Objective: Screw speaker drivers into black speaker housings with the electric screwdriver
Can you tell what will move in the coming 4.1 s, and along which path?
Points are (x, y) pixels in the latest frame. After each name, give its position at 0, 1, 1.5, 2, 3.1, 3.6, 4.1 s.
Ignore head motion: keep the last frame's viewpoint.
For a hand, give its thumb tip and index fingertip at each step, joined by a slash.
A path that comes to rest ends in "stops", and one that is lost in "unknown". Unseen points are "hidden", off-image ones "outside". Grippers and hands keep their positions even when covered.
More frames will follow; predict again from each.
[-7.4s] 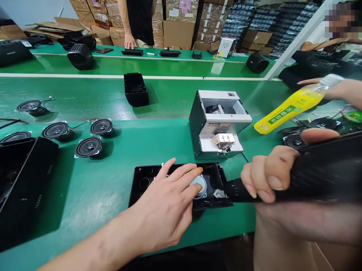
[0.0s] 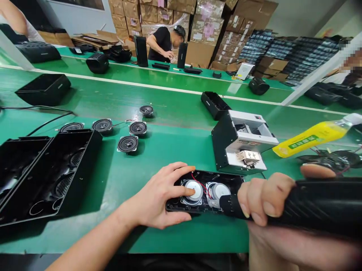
black electric screwdriver: (305, 205) (270, 220) (267, 219) outside hidden hidden hidden
black speaker housing with two drivers: (205, 193) (204, 194) (206, 195) (205, 193) (200, 194) (193, 196) (194, 194)
left hand: (190, 221)/(195, 197) (192, 223)/(194, 198) (191, 222)/(194, 200) (184, 226)/(188, 189) (177, 223)/(188, 194) (180, 225)/(188, 194) (177, 222)/(188, 195)
right hand: outside/(296, 172) (271, 207)/(247, 212) (259, 197)/(240, 213) unknown

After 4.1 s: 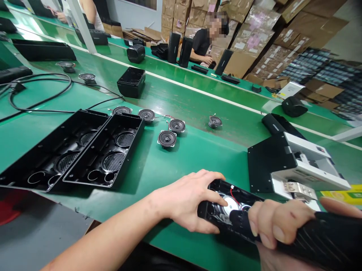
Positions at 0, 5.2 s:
black speaker housing with two drivers: (238, 211) (267, 115)
black speaker housing: (131, 81) (207, 191)
speaker driver with red wire: (215, 121) (257, 156)
left hand: (214, 234)/(228, 209) (175, 187)/(193, 174)

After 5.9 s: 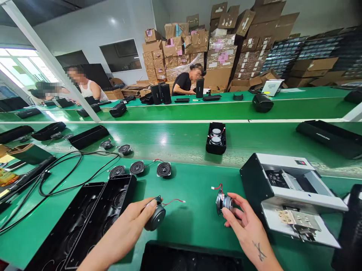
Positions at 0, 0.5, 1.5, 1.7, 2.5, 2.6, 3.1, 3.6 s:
speaker driver with red wire: (224, 202) (227, 201) outside outside outside outside (196, 269) outside
speaker driver with red wire: (155, 215) (171, 207) (156, 219) (140, 246) (140, 244) (140, 244) (140, 250) outside
left hand: (157, 197)/(161, 204) (172, 192)/(170, 201) (154, 230)/(159, 208) (134, 259)/(142, 230) (138, 255)/(143, 231) (138, 255)/(144, 230) (136, 263)/(143, 232) outside
right hand: (224, 206)/(227, 196) (236, 209)/(232, 191) outside outside outside outside/(203, 270) outside outside

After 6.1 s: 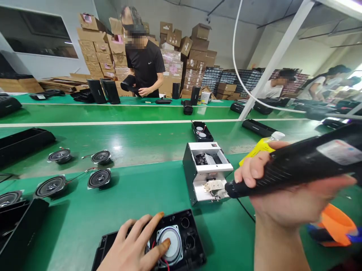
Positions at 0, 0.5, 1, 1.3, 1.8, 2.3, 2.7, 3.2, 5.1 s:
black electric screwdriver: (303, 164) (272, 178) (235, 176) (216, 176) (208, 173) (204, 175) (206, 180) (202, 186) (295, 172)
black speaker housing: hidden (153, 256) (155, 254) (155, 253) (154, 254) (155, 251) (156, 253) (155, 253) (148, 245)
speaker driver with red wire: hidden (162, 251) (151, 257) (156, 254) (167, 248) (165, 248) (164, 246) (167, 245) (177, 256)
speaker driver with red wire: (102, 157) (102, 157) (102, 157) (102, 157) (102, 157) (102, 157) (102, 157) (102, 157) (122, 184)
right hand: outside/(274, 146) (311, 199)/(244, 162) unknown

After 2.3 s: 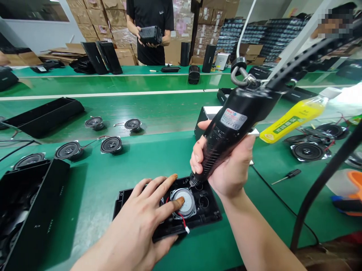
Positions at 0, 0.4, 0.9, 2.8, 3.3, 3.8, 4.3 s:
black electric screwdriver: (229, 129) (233, 133) (229, 139) outside outside (236, 147) (184, 139)
black speaker housing: (168, 206) (169, 207) (168, 207) (162, 202) (166, 208) (180, 203) (183, 205)
speaker driver with red wire: hidden hidden hidden (148, 207) (150, 209) (163, 207) hidden
speaker driver with red wire: (183, 202) (181, 201) (184, 200) (197, 211) (184, 218) (169, 218) (168, 214)
speaker driver with red wire: (133, 125) (133, 125) (133, 125) (132, 150) (127, 154) stops
left hand: (170, 229)/(185, 203) (170, 230)/(185, 203) (169, 229)/(184, 203) (128, 157)/(141, 145) (149, 253)/(159, 203) (166, 241)/(179, 206) (169, 241)/(178, 206)
right hand: (258, 127)/(199, 126) (267, 135)/(200, 131) (256, 149)/(195, 142) unknown

